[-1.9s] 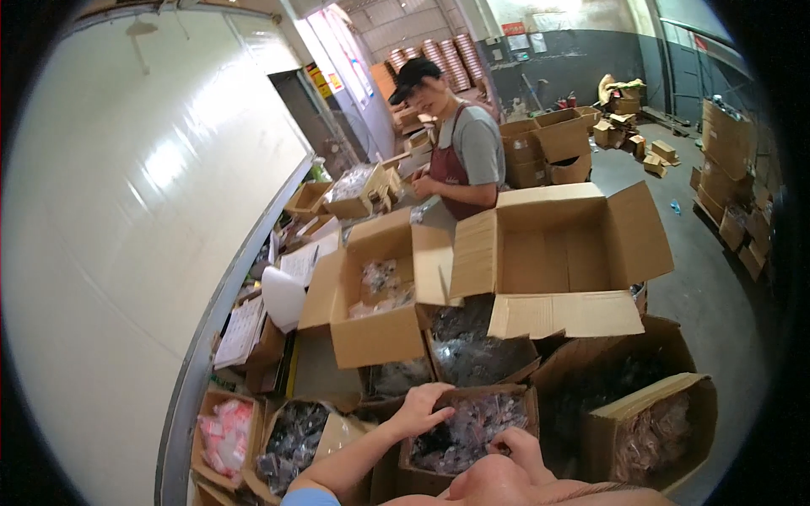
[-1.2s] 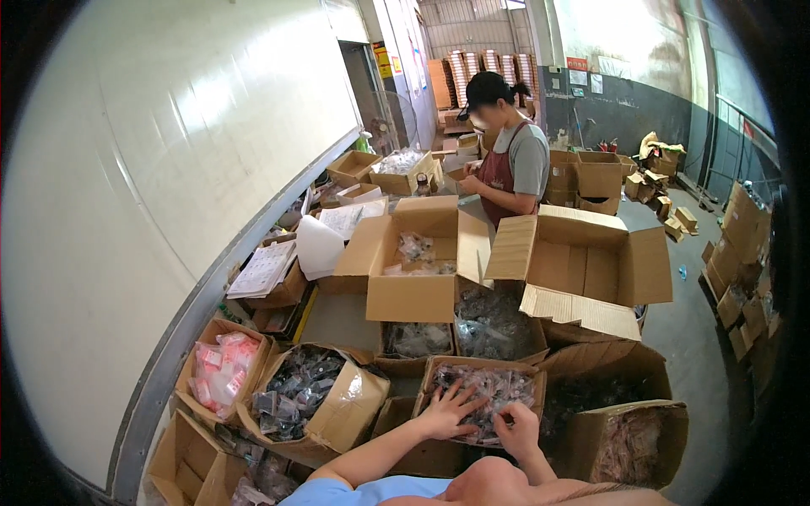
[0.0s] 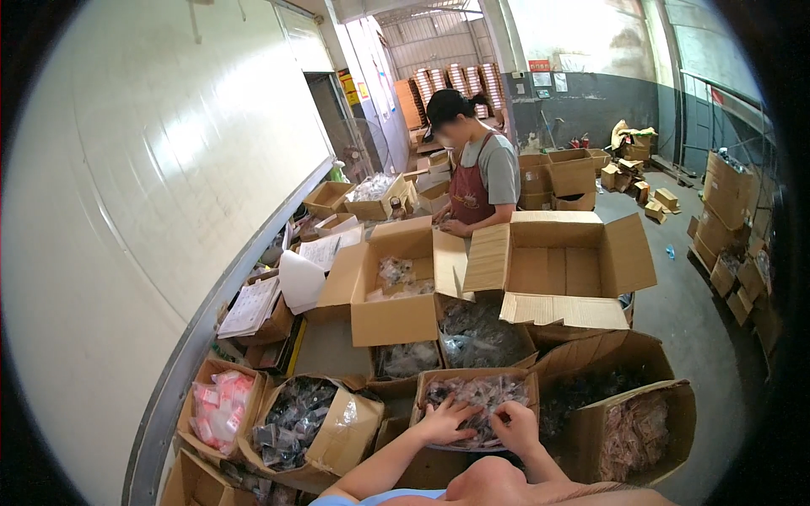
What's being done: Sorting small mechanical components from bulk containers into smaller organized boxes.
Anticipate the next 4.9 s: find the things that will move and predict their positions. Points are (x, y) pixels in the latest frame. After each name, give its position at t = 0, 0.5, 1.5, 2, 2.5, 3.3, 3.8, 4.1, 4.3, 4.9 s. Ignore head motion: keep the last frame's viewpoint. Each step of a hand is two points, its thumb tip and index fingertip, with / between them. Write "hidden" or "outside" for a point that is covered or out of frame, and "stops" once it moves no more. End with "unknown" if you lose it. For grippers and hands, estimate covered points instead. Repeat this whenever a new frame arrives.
small clear zip bag of parts: hidden hidden hidden hidden (450, 410) (471, 436) (467, 412) (458, 413) (460, 407) (456, 405)
right hand: (492, 416)/(497, 414) (491, 417)/(496, 413) (496, 418)/(501, 415) (508, 423)/(515, 423) (508, 421)/(514, 420) (480, 434)/(484, 435) (471, 404)/(477, 411) (464, 402)/(469, 408) (464, 396)/(468, 403) (462, 394)/(466, 401)

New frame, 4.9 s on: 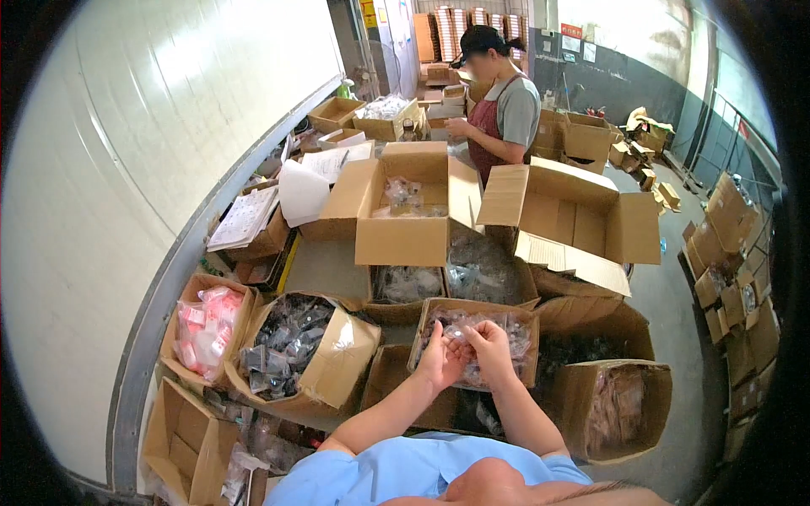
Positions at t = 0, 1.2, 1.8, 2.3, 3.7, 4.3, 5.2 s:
small clear zip bag of parts: (458, 338) (446, 409) (446, 414) (460, 419) (473, 408) (468, 396) hidden
left hand: (435, 322)/(463, 330) (461, 421)/(453, 417) (463, 424)/(455, 421) (472, 429)/(466, 424) (471, 406)/(471, 400) (467, 391)/(463, 389) (472, 356)/(482, 339)
right hand: (466, 326)/(470, 335) (493, 410)/(492, 404) (505, 410)/(501, 406) (509, 415)/(493, 396) (482, 413)/(486, 407) (475, 401)/(478, 395) (506, 379)/(511, 377)

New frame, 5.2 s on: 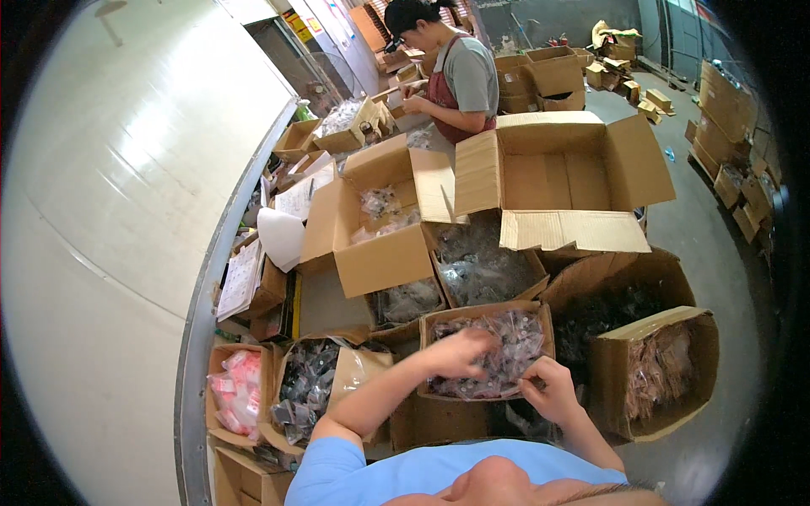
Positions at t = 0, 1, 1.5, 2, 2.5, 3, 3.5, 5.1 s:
small clear zip bag of parts: hidden (473, 388) (471, 387) (468, 366) (470, 360) (471, 362) (486, 381) (483, 415)
left hand: (486, 361)/(494, 338) (461, 375)/(464, 381) (452, 372)/(460, 380) (444, 352)/(462, 361) (439, 348)/(466, 343) (441, 351)/(460, 341) (457, 379)/(473, 360) (482, 406)/(477, 406)
right hand: (523, 383)/(528, 379) (486, 389)/(487, 397) (481, 383)/(480, 390) (477, 357)/(478, 364) (475, 350)/(477, 360) (472, 351)/(477, 363) (500, 371)/(495, 379) (521, 403)/(524, 397)

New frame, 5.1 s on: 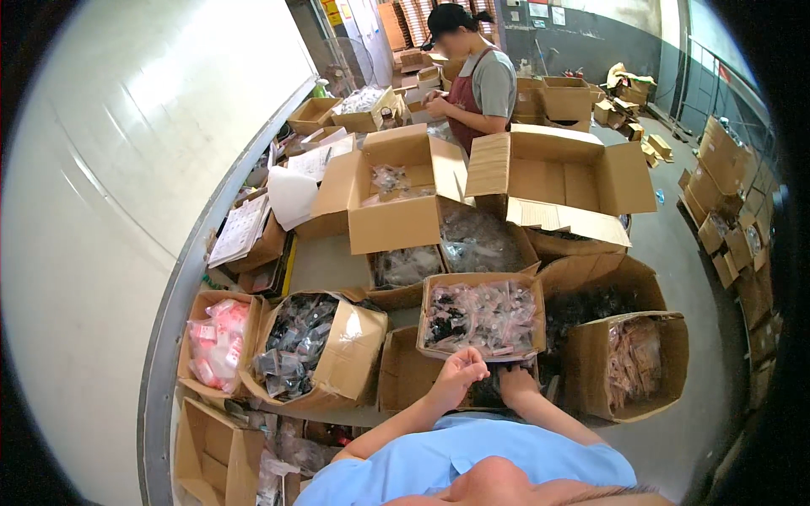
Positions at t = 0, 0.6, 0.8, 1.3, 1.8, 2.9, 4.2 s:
small clear zip bag of parts: (478, 372) (473, 377) (470, 378) (477, 386) stops
left hand: (479, 363)/(473, 364) (489, 377)/(481, 377) (488, 380)/(480, 381) (495, 391)/(483, 391) (498, 396)/(488, 396) (501, 399)/(488, 399) (498, 413)/(504, 389)
right hand: (504, 380)/(506, 376) (502, 387)/(503, 379) (509, 385)/(510, 378) (534, 370)/(524, 367) (535, 369)/(521, 365) (517, 369)/(511, 371) (493, 396)/(489, 391)

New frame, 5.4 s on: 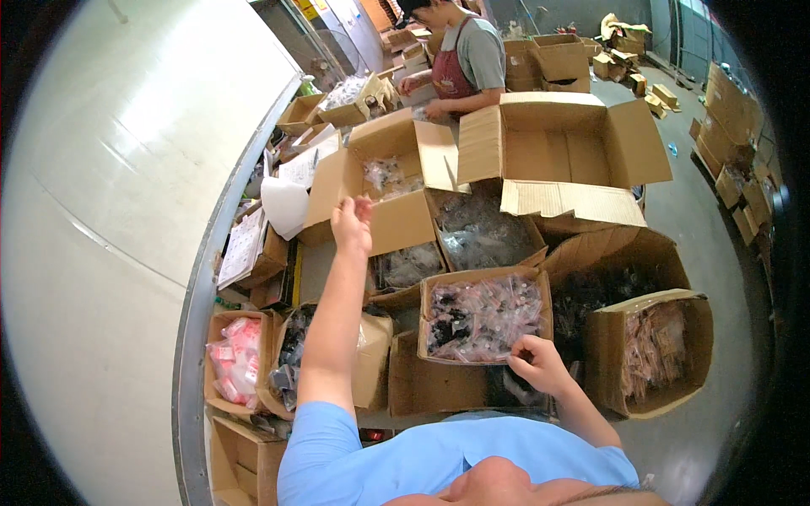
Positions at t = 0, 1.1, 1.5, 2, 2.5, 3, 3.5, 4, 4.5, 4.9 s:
small clear zip bag of parts: hidden (477, 353) (475, 347) (481, 333) (479, 328) (475, 324) (474, 328) (469, 374) (472, 399) (476, 391)
left hand: (360, 199)/(360, 201) (473, 344)/(466, 349) (458, 332)/(461, 339) (455, 316)/(461, 332) (455, 313)/(460, 324) (450, 314)/(461, 324) (446, 314)/(471, 317) (456, 357)/(472, 358) (483, 385)/(484, 383) (492, 393)/(487, 390)
right hand: (511, 361)/(517, 359) (491, 349)/(492, 349) (488, 334)/(489, 340) (488, 314)/(495, 324) (482, 308)/(489, 318) (480, 308)/(487, 318) (481, 311)/(487, 321) (525, 380)/(526, 377) (521, 380)/(521, 376) (529, 380)/(530, 373)

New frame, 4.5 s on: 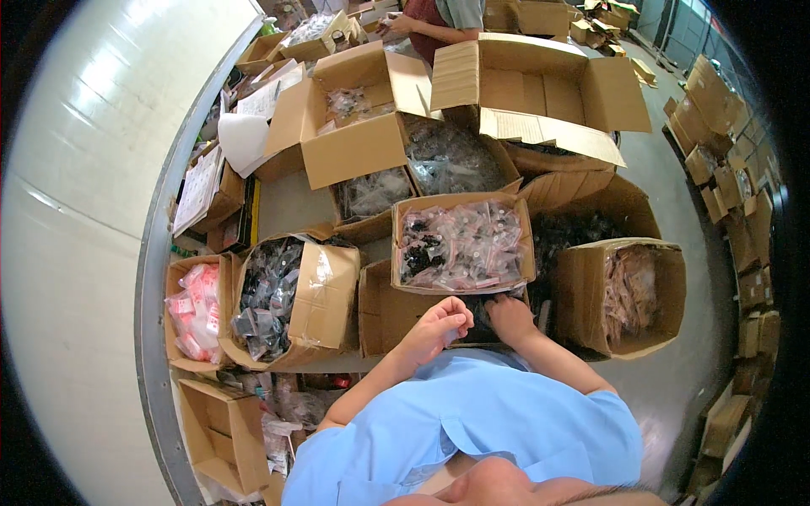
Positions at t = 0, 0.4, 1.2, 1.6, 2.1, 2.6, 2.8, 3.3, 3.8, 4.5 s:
small clear zip bag of parts: (452, 331) (454, 324) (464, 328) (461, 329) (462, 329) (471, 330) (471, 327) (473, 321) (474, 314) (434, 264)
left hand: (462, 316)/(462, 315) (471, 325)/(465, 322) (481, 332)/(474, 330) (481, 334)/(473, 333) (481, 338)/(473, 335) (487, 345)/(491, 331) (489, 342)/(493, 329) (491, 341)/(496, 323) (470, 317)/(470, 311) (431, 252)/(431, 256)
right hand: (495, 315)/(494, 311) (506, 314)/(506, 307) (515, 304)/(512, 299) (523, 304)/(509, 295) (519, 302)/(508, 296) (480, 331)/(468, 326) (481, 333)/(467, 325) (483, 330)/(472, 323) (483, 321)/(484, 311) (493, 303)/(495, 299)

